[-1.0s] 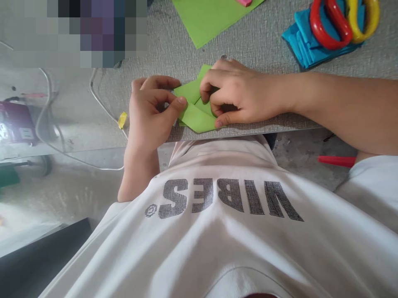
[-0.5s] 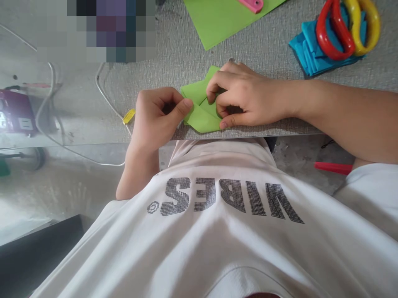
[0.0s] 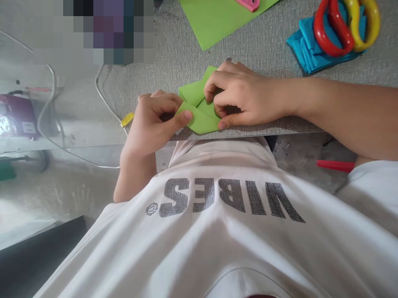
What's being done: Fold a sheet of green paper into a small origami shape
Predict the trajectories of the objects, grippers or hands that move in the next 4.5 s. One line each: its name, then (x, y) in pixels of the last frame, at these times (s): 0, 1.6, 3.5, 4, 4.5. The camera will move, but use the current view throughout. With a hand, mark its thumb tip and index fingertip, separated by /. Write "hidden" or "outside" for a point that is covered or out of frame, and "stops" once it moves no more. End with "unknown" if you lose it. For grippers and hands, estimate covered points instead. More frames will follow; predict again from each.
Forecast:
folded green origami paper: (199, 102) (200, 101) (187, 96) (197, 47) (202, 48)
left hand: (197, 109)/(179, 124) (189, 106)/(189, 108) (178, 78)/(159, 107) unknown
right hand: (211, 125)/(222, 119) (210, 125)/(222, 119) (205, 107)/(209, 51) outside/(229, 11) outside/(232, 19)

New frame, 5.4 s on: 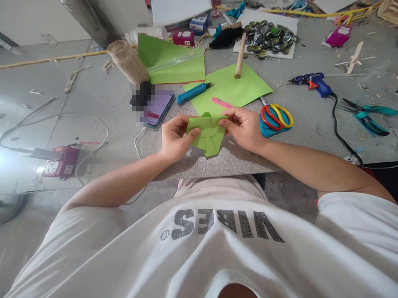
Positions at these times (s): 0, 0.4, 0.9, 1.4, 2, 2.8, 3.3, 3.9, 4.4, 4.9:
folded green origami paper: (208, 134) (208, 141) (208, 135) (205, 136) (207, 136) (209, 143) (210, 142) (208, 132) (207, 139) (205, 140)
left hand: (203, 129)/(196, 126) (203, 132)/(201, 128) (199, 131)/(203, 127) (204, 128)/(200, 116) (204, 130)/(200, 127) (200, 126)/(201, 126) (207, 131)/(202, 124) (199, 131)/(194, 126) (210, 135)/(199, 133) (213, 137)/(205, 135)
right hand: (216, 122)/(218, 121) (209, 131)/(213, 127) (217, 122)/(215, 129) (214, 122)/(213, 124) (212, 125)/(217, 115) (209, 127)/(213, 129) (210, 126)/(218, 131) (212, 117)/(225, 122) (208, 125)/(220, 128) (208, 129)/(217, 133)

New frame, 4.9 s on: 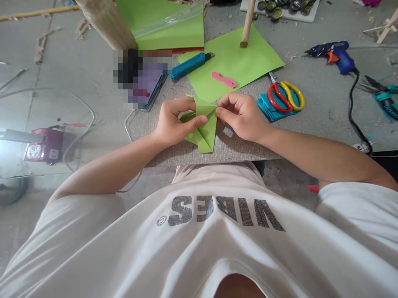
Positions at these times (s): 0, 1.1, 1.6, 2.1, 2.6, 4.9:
folded green origami paper: (203, 123) (202, 128) (201, 130) (203, 131) (203, 129) (207, 104)
right hand: (206, 110)/(216, 115) (207, 113)/(216, 117) (205, 115)/(215, 120) (201, 112)/(213, 119) (199, 115)/(212, 119) unknown

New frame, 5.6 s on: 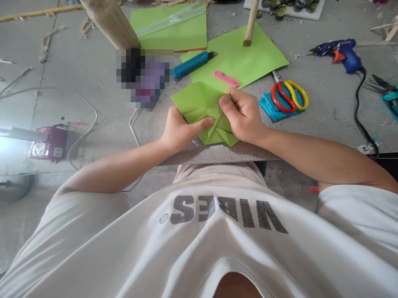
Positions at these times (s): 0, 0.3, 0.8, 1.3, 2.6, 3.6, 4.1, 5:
folded green origami paper: (206, 112) (205, 109) (206, 106) (208, 109) (222, 142) (225, 133) stops
left hand: (215, 123)/(207, 108) (212, 118)/(204, 108) (213, 122)/(203, 114) (215, 127)/(207, 111) (206, 164)/(222, 150) (217, 147)/(226, 149) (224, 151)/(221, 154) (221, 149)/(220, 152)
right hand: (220, 97)/(226, 114) (215, 101)/(220, 108) (227, 90)/(223, 107) (219, 97)/(235, 115) (239, 152)/(229, 154) (237, 153)/(236, 155) (237, 151)/(236, 156) (237, 150)/(238, 156)

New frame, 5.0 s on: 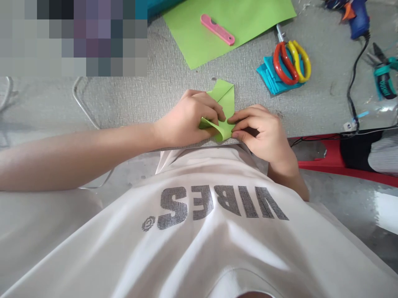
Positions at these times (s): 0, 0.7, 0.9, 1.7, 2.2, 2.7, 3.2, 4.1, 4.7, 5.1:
folded green origami paper: (220, 112) (220, 111) (220, 111) (218, 107) (221, 106) (222, 105) (222, 104) (221, 103) (214, 106) (216, 106)
left hand: (214, 130)/(211, 134) (214, 127)/(211, 132) (217, 128)/(213, 131) (208, 118)/(203, 107) (211, 115)/(214, 116) (218, 120)/(209, 129) (217, 123)/(203, 127) (222, 131)/(210, 141) (214, 149)/(217, 141) (209, 144)/(213, 111)
right hand: (230, 131)/(231, 137) (231, 129)/(230, 136) (230, 128)/(231, 136) (225, 128)/(230, 135) (224, 127)/(233, 137) (220, 127)/(234, 136) (220, 129)/(233, 136) (220, 131)/(233, 135) (221, 130)/(236, 131) (216, 133)/(236, 130)

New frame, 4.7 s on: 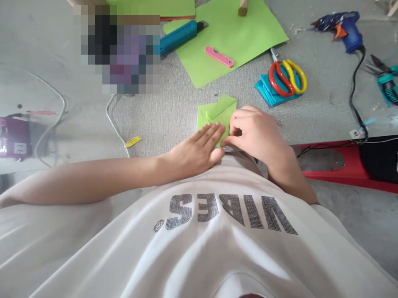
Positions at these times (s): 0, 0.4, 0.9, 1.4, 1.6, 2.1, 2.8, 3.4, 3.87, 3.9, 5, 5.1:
folded green origami paper: (216, 118) (219, 117) (216, 116) (218, 118) (218, 118) (217, 118) (216, 129) (221, 129) (205, 68) (202, 69) (208, 119) (208, 118)
left hand: (217, 155)/(220, 148) (213, 151)/(216, 122) (207, 148)/(227, 137) (207, 151)/(232, 146) (206, 151)/(232, 147) (211, 161)/(215, 117) (208, 154)/(212, 123) (190, 154)/(181, 103) (195, 68)/(174, 86) (195, 68)/(173, 85) (197, 121)/(191, 102) (197, 122)/(192, 103)
right hand: (223, 138)/(236, 139) (219, 141)/(236, 138) (225, 141)/(237, 137) (237, 147)/(227, 145) (241, 150)/(232, 149) (223, 160)/(218, 140) (218, 156)/(210, 112) (240, 127)/(229, 130) (216, 63)/(225, 76) (215, 61)/(226, 75) (217, 118)/(220, 103) (217, 119)/(221, 105)

